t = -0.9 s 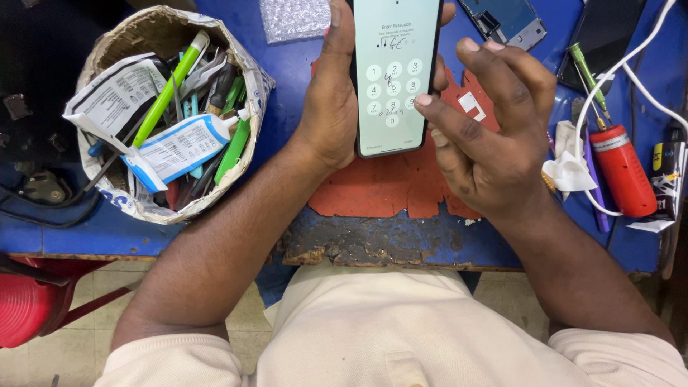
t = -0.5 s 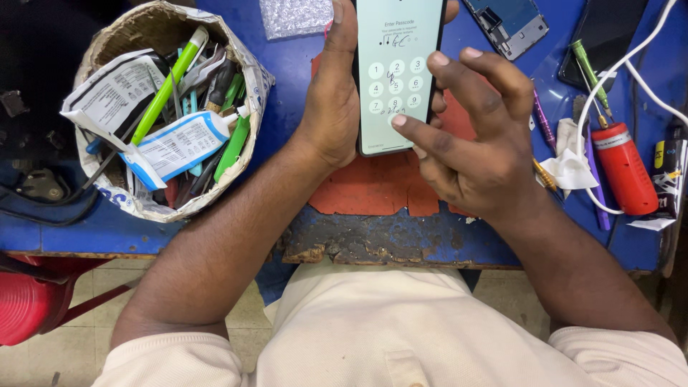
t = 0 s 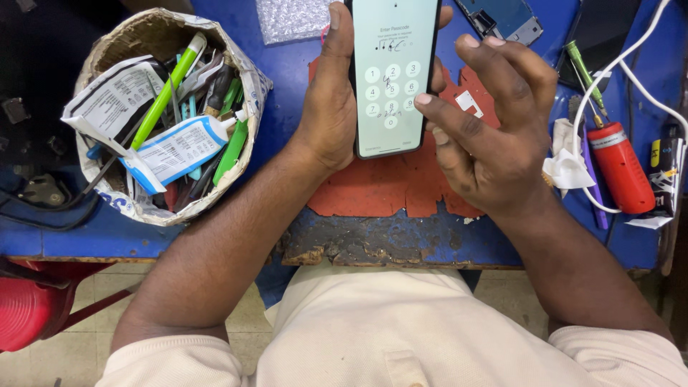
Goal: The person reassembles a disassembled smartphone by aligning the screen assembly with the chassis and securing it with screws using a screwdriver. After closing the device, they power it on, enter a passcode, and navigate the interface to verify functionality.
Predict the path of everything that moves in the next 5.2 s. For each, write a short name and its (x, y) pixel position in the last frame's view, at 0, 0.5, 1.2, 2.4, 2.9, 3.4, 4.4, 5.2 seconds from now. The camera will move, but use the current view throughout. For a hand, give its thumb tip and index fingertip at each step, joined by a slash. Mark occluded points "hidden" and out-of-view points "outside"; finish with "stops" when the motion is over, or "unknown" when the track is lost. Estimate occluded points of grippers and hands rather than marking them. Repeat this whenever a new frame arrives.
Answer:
left hand: (323, 7)/(436, 20) (332, 14)/(436, 31) (326, 8)/(437, 25) (330, 9)/(417, 48) (334, 15)/(411, 46) (334, 22)/(414, 44) (324, 5)/(415, 61) (351, 20)/(430, 51)
right hand: (428, 119)/(420, 99) (410, 134)/(407, 84) (427, 125)/(417, 99) (435, 120)/(432, 87) (412, 132)/(396, 99) (397, 142)/(385, 104) (417, 137)/(414, 103) (425, 120)/(439, 56)

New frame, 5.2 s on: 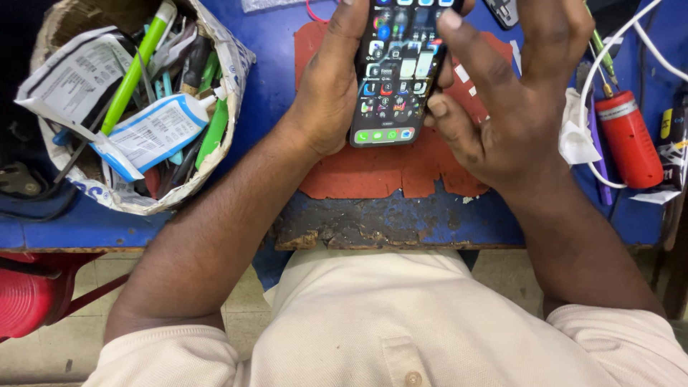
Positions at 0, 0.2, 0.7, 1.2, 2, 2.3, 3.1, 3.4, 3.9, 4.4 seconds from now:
black smartphone: (400, 59) (388, 52) (412, 70) (387, 45) (396, 59) (380, 39) (381, 39) (377, 38) (376, 38) (366, 43)
left hand: outside/(432, 24) outside/(423, 21) (366, 1)/(452, 40) outside outside/(434, 11) outside/(414, 21) outside/(410, 23) outside/(410, 26) outside/(403, 23) outside/(400, 18)
right hand: (427, 101)/(443, 29) (416, 125)/(417, 79) (426, 103)/(474, 11) (411, 134)/(417, 76) (416, 115)/(426, 46) (399, 147)/(386, 111) (412, 124)/(405, 82) (404, 127)/(399, 76) (410, 119)/(398, 75) (386, 143)/(362, 127)

